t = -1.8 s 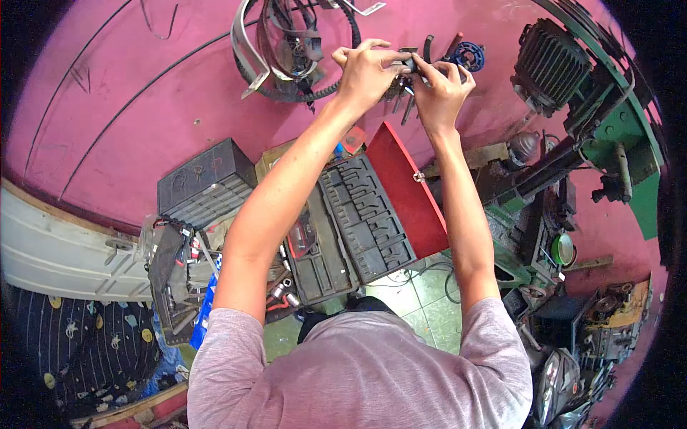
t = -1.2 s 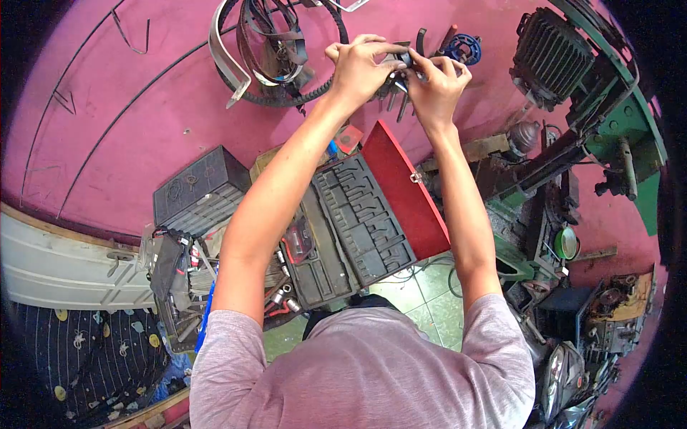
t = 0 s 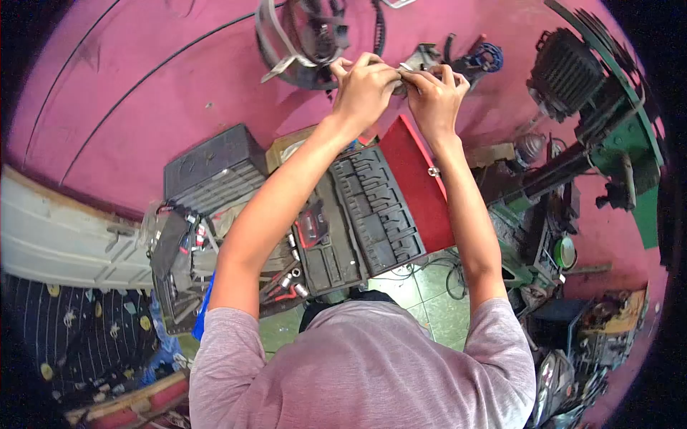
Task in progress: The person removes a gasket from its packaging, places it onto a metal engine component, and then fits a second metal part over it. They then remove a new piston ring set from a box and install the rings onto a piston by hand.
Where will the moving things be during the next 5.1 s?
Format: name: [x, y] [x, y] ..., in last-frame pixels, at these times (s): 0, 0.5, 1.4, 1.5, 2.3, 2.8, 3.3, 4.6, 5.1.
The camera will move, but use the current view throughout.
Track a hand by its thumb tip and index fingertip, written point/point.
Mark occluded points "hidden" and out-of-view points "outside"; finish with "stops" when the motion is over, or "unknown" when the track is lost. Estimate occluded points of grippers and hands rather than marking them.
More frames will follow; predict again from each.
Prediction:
silver metal caliper: hidden [192, 252] [211, 255] [211, 255] [203, 254] [208, 256] [195, 247] [423, 58] [431, 61]
left hand: [395, 83]/[398, 77] [242, 185]/[239, 177] [231, 284]/[228, 278] [232, 284]/[229, 278] [214, 271]/[208, 270] [218, 270]/[212, 267] [197, 254]/[191, 248] [406, 56]/[423, 54] [416, 61]/[429, 58]
right hand: [411, 83]/[403, 73] [255, 176]/[245, 173] [247, 275]/[233, 271] [246, 274]/[234, 270] [226, 273]/[212, 262] [222, 266]/[214, 260] [206, 242]/[197, 240] [447, 61]/[435, 50] [450, 64]/[443, 53]

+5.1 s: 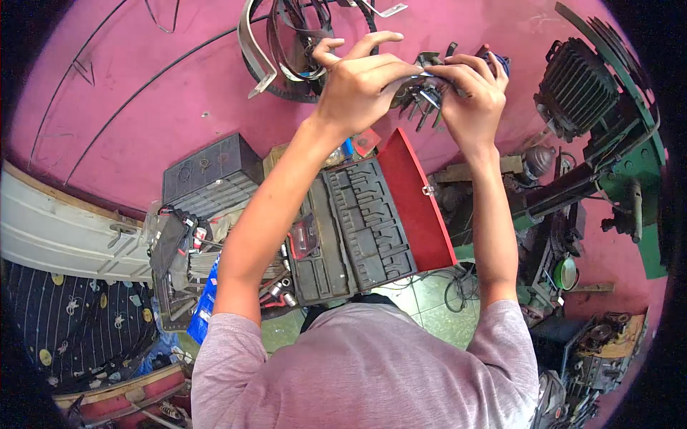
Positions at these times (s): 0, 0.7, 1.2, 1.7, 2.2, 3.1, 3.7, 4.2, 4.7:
silver metal caliper: [423, 75] [406, 75] [403, 81] [403, 81] [403, 81] hidden hidden hidden hidden
hex key set in black holder: hidden hidden hidden hidden hidden hidden hidden [233, 276] [235, 252]
left hand: [402, 77]/[416, 74] [389, 76]/[399, 69] [393, 85]/[401, 76] [371, 122]/[375, 116] [311, 196]/[311, 190] [242, 307]/[237, 302] [228, 308]/[227, 306] [215, 272]/[212, 269] [223, 257]/[220, 251]
right hand: [441, 80]/[432, 68] [418, 77]/[410, 68] [411, 87]/[409, 78] [387, 123]/[386, 114] [326, 192]/[323, 187] [259, 299]/[254, 292] [254, 302]/[248, 294] [243, 278]/[247, 265] [244, 261]/[235, 247]

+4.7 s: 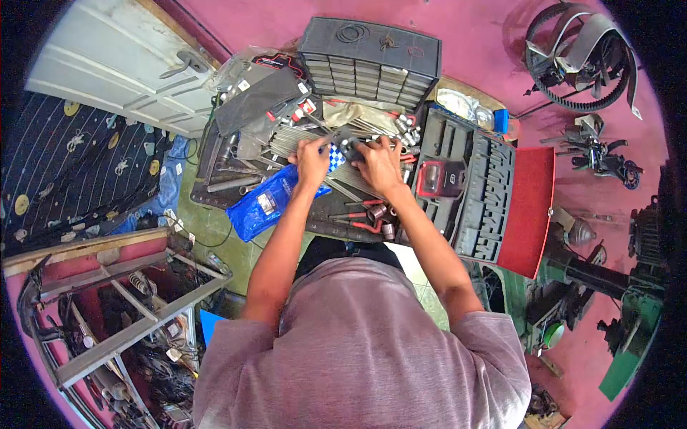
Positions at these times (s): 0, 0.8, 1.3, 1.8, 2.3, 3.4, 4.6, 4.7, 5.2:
hex key set in black holder: [352, 150] [354, 150] [319, 127] [325, 127] [330, 75] hidden outside outside outside
left hand: [330, 148]/[330, 139] [343, 148]/[337, 145] [310, 123]/[308, 110] [314, 125]/[318, 113] [316, 58]/[323, 40] unknown
right hand: [359, 165]/[356, 145] [357, 140]/[353, 134] [331, 122]/[324, 113] [337, 125]/[324, 111] [355, 57]/[336, 35] unknown

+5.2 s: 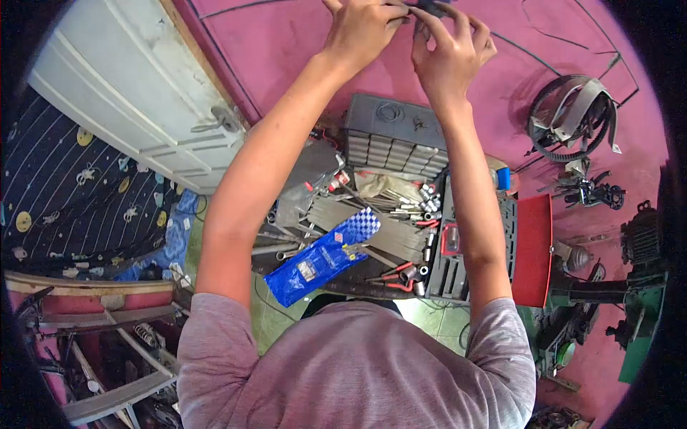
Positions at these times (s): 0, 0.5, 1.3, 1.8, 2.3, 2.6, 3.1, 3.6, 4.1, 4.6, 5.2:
hex key set in black holder: [423, 21] [427, 6] stops
flat dark gray pouch: [316, 167] [295, 154] [319, 197] [337, 215] stops
clear cable package with black and red header: [282, 143] [282, 143] [282, 143] [282, 143] [282, 144] [288, 148] [275, 139] [272, 128] [327, 88] [519, 64] [558, 89]
left hand: [397, 18]/[402, 7] [303, 163]/[298, 150] [305, 224]/[304, 194] [333, 222]/[328, 204] [303, 135]/[307, 124] [310, 139]/[305, 123] [290, 114]/[288, 109] [274, 92]/[271, 88] [328, 23]/[334, 4] outside [579, 31]/[585, 36]
right hand: [421, 25]/[421, 5] [321, 164]/[310, 149] [354, 209]/[330, 193] [356, 214]/[354, 203] [315, 140]/[317, 135] [322, 143]/[326, 135] [322, 120]/[321, 112] [319, 97]/[311, 84] [385, 39]/[367, 23] [535, 16]/outside [597, 59]/[595, 51]

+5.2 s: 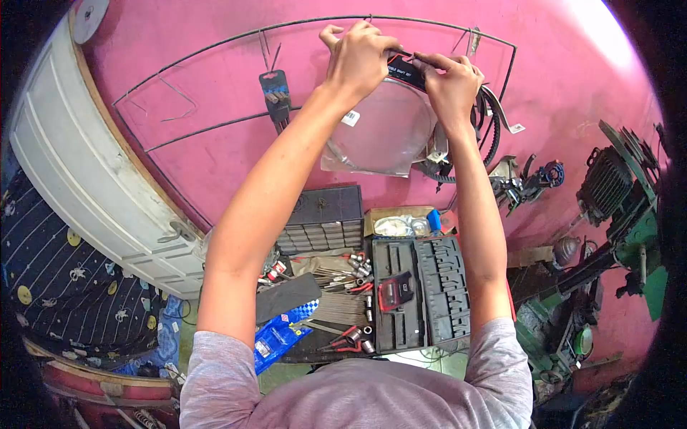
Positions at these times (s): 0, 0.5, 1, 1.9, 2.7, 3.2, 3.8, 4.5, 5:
clear cable package with black and red header: [379, 124] [386, 122] [379, 124] [353, 124] [350, 123] [349, 126] [358, 125] [368, 123] [364, 138]
left hand: [386, 51]/[397, 50] [391, 49]/[401, 48] [368, 60]/[375, 57] [342, 65]/[344, 62] [338, 79]/[335, 74] [351, 75]/[350, 73] [353, 72]/[360, 66] [366, 76]/[360, 73] [363, 87]/[365, 80]
right hand: [422, 62]/[417, 54] [420, 58]/[419, 53] [399, 64]/[394, 55] [371, 64]/[364, 60] [359, 74]/[357, 60] [372, 76]/[373, 71] [383, 72]/[379, 66] [379, 71]/[379, 66] [379, 90]/[375, 85]

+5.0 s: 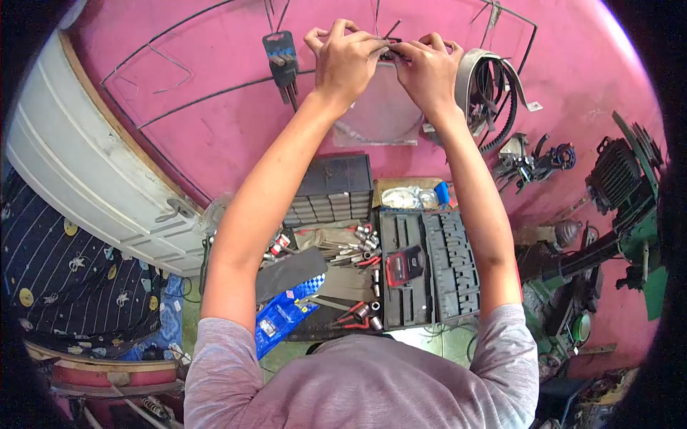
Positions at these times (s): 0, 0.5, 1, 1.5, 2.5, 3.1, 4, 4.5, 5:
small red and black blister pack: [404, 266] [404, 266] [404, 269] [403, 267] [406, 132] [392, 62] [382, 72] [384, 75] [374, 83]
left hand: [381, 50]/[382, 43] [401, 214]/[404, 207] [415, 253]/[423, 246] [408, 248]/[410, 243] [383, 108]/[400, 99] [363, 22]/[383, 18] [354, 40]/[362, 35] [361, 55]/[369, 46] [305, 184]/[310, 178]
right hand: [398, 54]/[393, 48] [411, 215]/[411, 208] [419, 269]/[424, 255] [422, 267]/[421, 251] [440, 118]/[423, 97] [429, 31]/[407, 17] [409, 50]/[394, 35] [408, 49]/[400, 37] [327, 178]/[318, 167]

